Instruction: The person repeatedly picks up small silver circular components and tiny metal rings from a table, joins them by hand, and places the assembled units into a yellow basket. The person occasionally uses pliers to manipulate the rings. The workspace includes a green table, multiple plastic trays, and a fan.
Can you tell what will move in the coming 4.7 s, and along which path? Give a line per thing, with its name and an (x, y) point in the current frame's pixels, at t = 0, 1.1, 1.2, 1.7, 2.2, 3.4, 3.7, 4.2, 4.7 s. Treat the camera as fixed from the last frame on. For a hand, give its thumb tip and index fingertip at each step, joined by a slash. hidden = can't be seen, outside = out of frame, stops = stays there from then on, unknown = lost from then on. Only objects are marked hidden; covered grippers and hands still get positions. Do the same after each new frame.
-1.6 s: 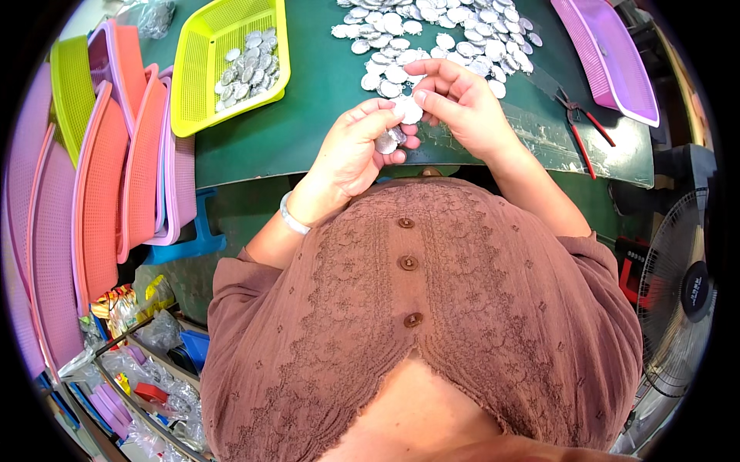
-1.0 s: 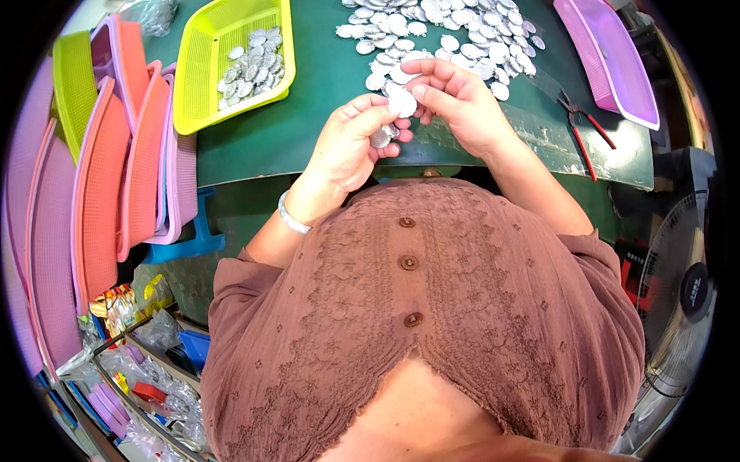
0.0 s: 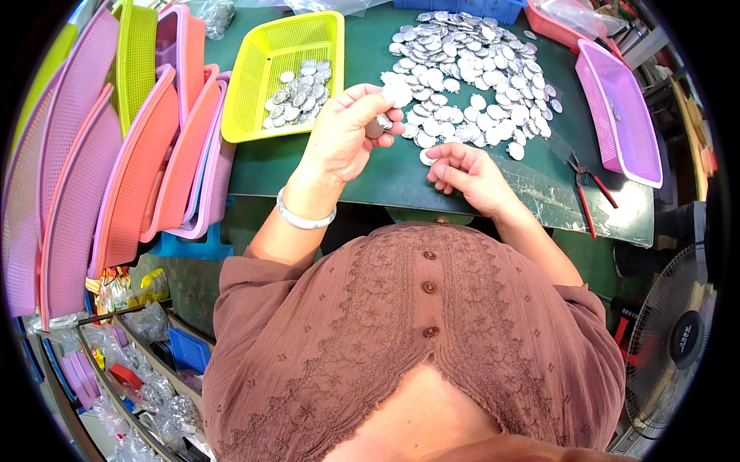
silver disc pendant: (397, 94) (408, 107) (409, 108) (414, 115) (431, 146) (296, 81) (323, 105) stops
small bunch of silver discs: (378, 126) (390, 135) (390, 137) (394, 142) (410, 170) (291, 90) hidden hidden hidden
silver disc pendant: (428, 156) (428, 156) (428, 156) (428, 156) (428, 156) (428, 156) (428, 156) (420, 166) (408, 161)
left hand: (386, 95)/(388, 100) (400, 101)/(403, 113) (400, 106)/(403, 115) (407, 115)/(407, 119) (424, 144)/(427, 147) (304, 78)/(306, 66) (377, 132)/(377, 120) (415, 163)/(425, 164) (409, 160)/(416, 152)

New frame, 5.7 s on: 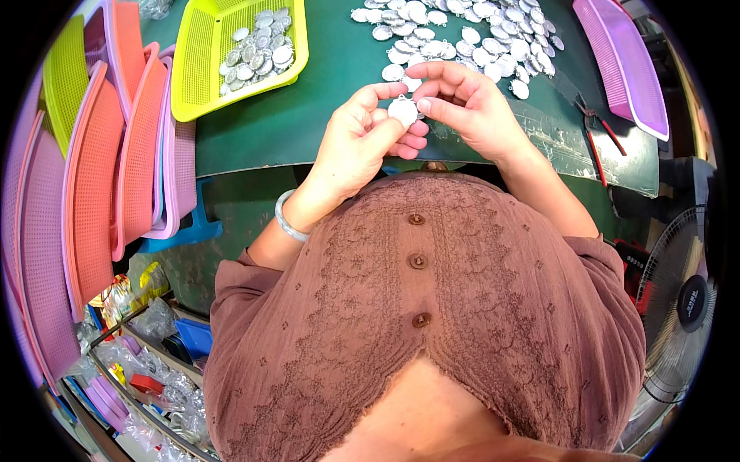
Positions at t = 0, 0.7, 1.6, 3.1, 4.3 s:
left hand: (403, 113)/(406, 94) (407, 114)/(411, 103) (394, 112)/(415, 102) (382, 100)/(394, 101) (386, 110)/(396, 87)
right hand: (423, 104)/(409, 76) (419, 103)/(404, 77) (425, 99)/(414, 81) (419, 84)/(404, 56) (425, 78)/(412, 57)

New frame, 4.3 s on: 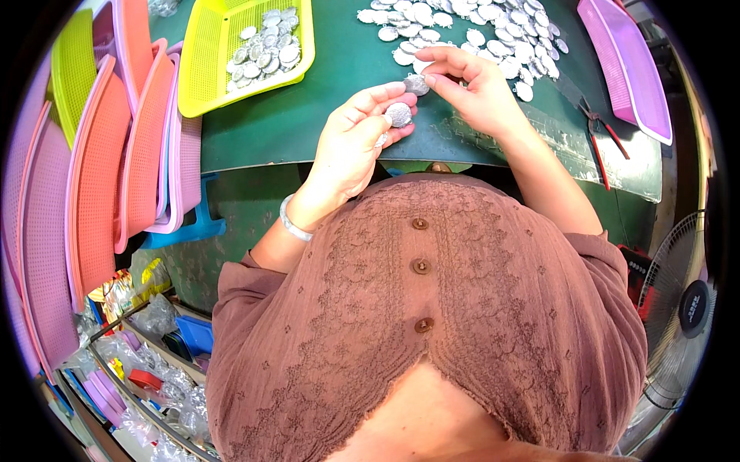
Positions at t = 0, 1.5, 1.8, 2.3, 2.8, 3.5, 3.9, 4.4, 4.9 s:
red-handled pliers: (597, 129) (597, 129) (597, 129) (597, 129) (597, 129) (597, 129) (591, 128) (605, 129) (492, 119)
silver disc pendant: (380, 139) (375, 139) (378, 138) (385, 135) (396, 138) hidden hidden hidden hidden
silver disc pendant: (416, 84) (376, 133) hidden hidden hidden hidden hidden hidden hidden
silver disc pendant: hidden (414, 99) (415, 97) (412, 103) (429, 104) (433, 92) (441, 95) (444, 93) (439, 87)
left hand: (391, 110)/(401, 88) (386, 108)/(387, 107) (391, 108)/(393, 105) (399, 102)/(401, 104) (418, 100)/(424, 96) (438, 91)/(434, 91) (451, 96)/(451, 94) (451, 95)/(456, 102) (448, 86)/(452, 95)
right hand: (430, 79)/(417, 58) (418, 108)/(407, 72) (425, 94)/(418, 67) (425, 99)/(415, 78) (440, 100)/(421, 77) (596, 131)/(606, 120) (588, 147)/(610, 128) (601, 142)/(611, 112) (490, 143)/(491, 108)

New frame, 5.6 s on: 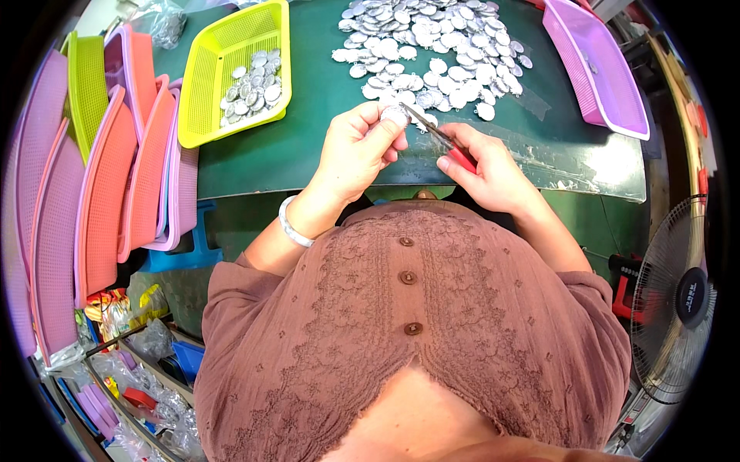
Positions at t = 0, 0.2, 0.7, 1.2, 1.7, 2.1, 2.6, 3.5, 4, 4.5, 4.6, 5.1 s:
red-handled pliers: (445, 140) (446, 140) (447, 150) (447, 157) (453, 147) (545, 130) (560, 132) stops
silver disc pendant: (394, 118) (393, 118) (397, 129) (400, 138) (394, 132) (383, 122) (248, 89) hidden hidden hidden hidden hidden
silver disc pendant: hidden hidden (389, 103) (389, 103) (389, 103) (389, 103) (389, 103) (389, 111) (391, 108) (380, 114) (370, 122) (377, 132)
silver disc pendant: hidden hidden (427, 122) (427, 122) (427, 122) (427, 122) (427, 122) (427, 122) (427, 122) (409, 125) stops
left hand: (401, 115)/(404, 125) (401, 115)/(405, 125) (406, 128)/(414, 142) (407, 139)/(417, 148) (400, 131)/(412, 139) (379, 112)/(401, 119) (249, 72)/(252, 59) (395, 115)/(379, 107) (372, 103)/(400, 97) (377, 117)/(391, 105) (383, 126)/(388, 113) (356, 99)/(397, 106)
right hand: (442, 163)/(444, 139) (442, 163)/(443, 141) (444, 172)/(444, 152) (446, 182)/(440, 164) (452, 169)/(445, 148) (541, 153)/(552, 120) (550, 141)/(560, 113) (440, 140)/(437, 115) (433, 137)/(429, 111) (419, 134)/(410, 115) (417, 135)/(409, 117) (421, 125)/(411, 111)

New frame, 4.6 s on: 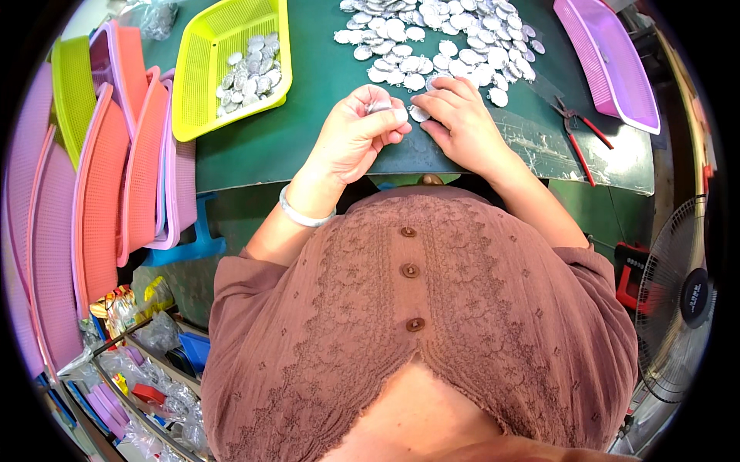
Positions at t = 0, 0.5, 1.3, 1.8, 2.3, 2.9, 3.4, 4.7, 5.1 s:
silver disc pendant: (380, 109) (387, 119) (379, 124) (392, 129) (388, 122) (382, 129) (382, 136) hidden hidden
silver disc pendant: (420, 112) (421, 110) (424, 108) (419, 108) (413, 112) (395, 123) (387, 134) (403, 133) (393, 135)
silver disc pendant: hidden hidden hidden hidden (437, 109) (438, 109) (433, 123) (421, 110) (410, 115)
left hand: (393, 112)/(397, 98) (362, 83)/(407, 90) (381, 98)/(402, 99) (402, 110)/(409, 106) (382, 101)/(407, 94) (383, 107)/(403, 105) (390, 118)/(397, 114) (405, 115)/(416, 111) (402, 117)/(407, 110)
right hand: (428, 121)/(419, 102) (431, 111)/(422, 95) (437, 102)/(428, 87) (434, 106)/(427, 85) (428, 122)/(424, 90) (448, 128)/(442, 96) (441, 131)/(435, 99) (429, 122)/(432, 86) (431, 129)/(428, 94)

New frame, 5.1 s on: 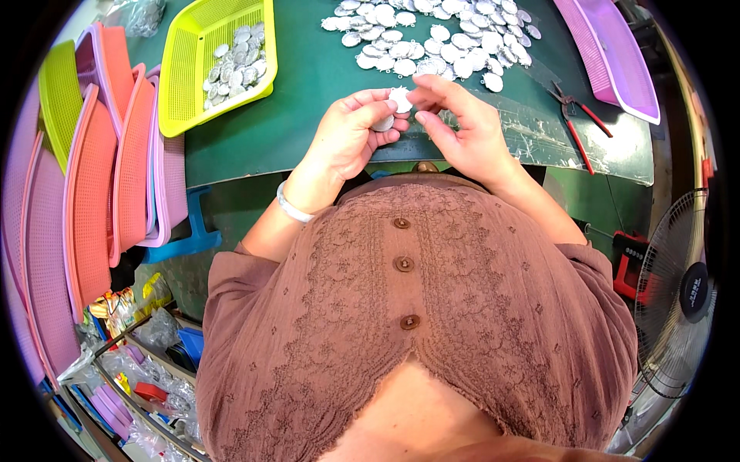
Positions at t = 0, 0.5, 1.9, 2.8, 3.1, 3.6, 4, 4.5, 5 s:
silver disc pendant: hidden hidden hidden (387, 70) (381, 77) (381, 78) (391, 88) (386, 89) (345, 103)
left hand: (391, 103)/(397, 96) (395, 103)/(403, 97) (227, 35)/(218, 20) (386, 91)/(390, 70) (381, 81)/(378, 58) (385, 76)/(384, 67) (388, 86)/(394, 79) (376, 86)/(387, 74) (339, 89)/(370, 85)
right hand: (422, 115)/(418, 79) (421, 111)/(421, 72) (439, 111)/(432, 89) (438, 114)/(433, 93) (438, 114)/(433, 94) (437, 115)/(432, 94) (437, 115)/(432, 94) (439, 114)/(432, 93) (424, 120)/(417, 95)

